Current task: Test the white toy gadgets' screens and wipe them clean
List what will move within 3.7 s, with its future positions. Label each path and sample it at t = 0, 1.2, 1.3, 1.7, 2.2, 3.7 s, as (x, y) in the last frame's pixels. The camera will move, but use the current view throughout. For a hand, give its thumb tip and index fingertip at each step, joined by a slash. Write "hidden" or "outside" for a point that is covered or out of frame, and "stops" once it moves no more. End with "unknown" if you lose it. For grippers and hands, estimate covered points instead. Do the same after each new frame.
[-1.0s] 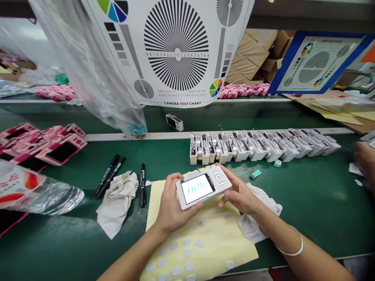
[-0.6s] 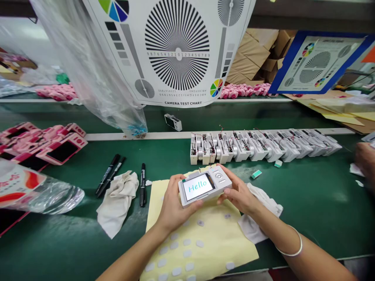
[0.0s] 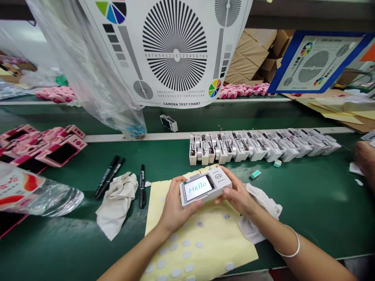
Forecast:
white toy camera: (205, 186) (201, 187) (202, 186) (202, 186) (201, 198) (198, 184)
left hand: (201, 198)/(192, 187) (198, 199)/(188, 182) (199, 199)/(187, 180) (198, 198)/(187, 179) (204, 210)/(190, 190) (198, 196)/(183, 182)
right hand: (223, 190)/(217, 167) (221, 194)/(215, 166) (221, 193)/(214, 166) (222, 190)/(214, 166) (221, 196)/(213, 167) (220, 182)/(218, 167)

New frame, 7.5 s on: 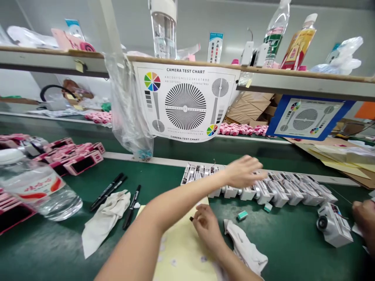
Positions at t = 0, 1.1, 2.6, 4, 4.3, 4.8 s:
white toy camera: (186, 175) (175, 187) (185, 206) (187, 208) (189, 218) (187, 218)
left hand: (256, 182)/(263, 175) (177, 177)/(177, 173) (182, 200)/(186, 201) (182, 196)/(186, 199) (186, 204)/(195, 208) (186, 204)/(195, 209)

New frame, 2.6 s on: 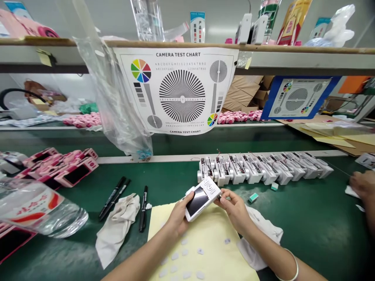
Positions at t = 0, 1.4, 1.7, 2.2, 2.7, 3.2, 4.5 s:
white toy camera: (202, 198) (206, 200) (210, 208) (208, 209) (213, 204) (209, 205) (214, 212)
left hand: (193, 192)/(198, 193) (195, 189)/(198, 191) (199, 196)/(208, 199) (198, 196)/(208, 199) (207, 206)/(207, 198) (202, 218)/(202, 191) (200, 222)/(207, 195)
right hand: (220, 197)/(222, 202) (223, 195)/(225, 202) (226, 199)/(220, 183) (223, 203)/(217, 184) (229, 198)/(224, 185) (224, 199)/(220, 185) (233, 201)/(224, 197)

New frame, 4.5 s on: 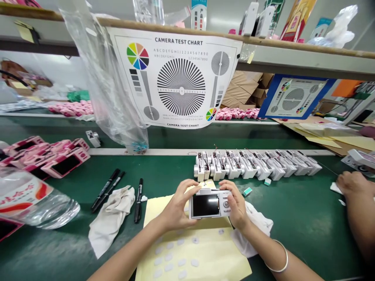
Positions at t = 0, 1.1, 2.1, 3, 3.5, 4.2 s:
white toy camera: (210, 204) (210, 204) (205, 191) (206, 215) (205, 193) (204, 211)
left hand: (195, 214)/(203, 188) (198, 216)/(203, 188) (194, 199)/(193, 180) (208, 235)/(204, 206) (200, 208)/(189, 184) (209, 228)/(202, 200)
right hand: (229, 194)/(220, 190) (229, 192)/(219, 190) (224, 197)/(226, 183) (220, 195)/(210, 182) (226, 198)/(220, 174) (215, 199)/(209, 182)

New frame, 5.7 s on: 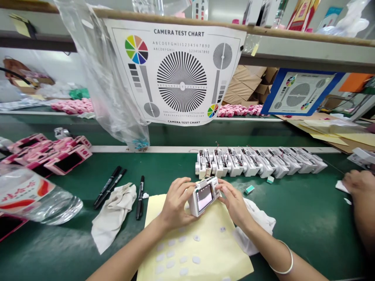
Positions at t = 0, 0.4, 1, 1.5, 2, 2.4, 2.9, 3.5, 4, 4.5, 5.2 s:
white toy camera: (205, 196) (203, 199) (204, 200) (203, 198) (201, 198) (202, 206) (206, 188) (206, 191) (205, 189) (204, 196) (204, 197)
left hand: (202, 208)/(199, 191) (204, 210)/(199, 194) (206, 210)/(202, 199) (206, 210)/(200, 197) (206, 214)/(193, 187) (210, 228)/(197, 193) (194, 193)/(195, 180) (194, 196)/(198, 185) (201, 203)/(193, 181) (205, 210)/(198, 185) (206, 212)/(200, 186)
right hand: (222, 185)/(215, 189) (220, 189)/(210, 192) (218, 189)/(208, 195) (219, 188)/(212, 192) (218, 188)/(213, 184) (212, 192)/(208, 191) (221, 184)/(220, 177) (219, 184)/(217, 178) (220, 185)/(216, 179) (215, 189)/(211, 184) (214, 190)/(209, 184)

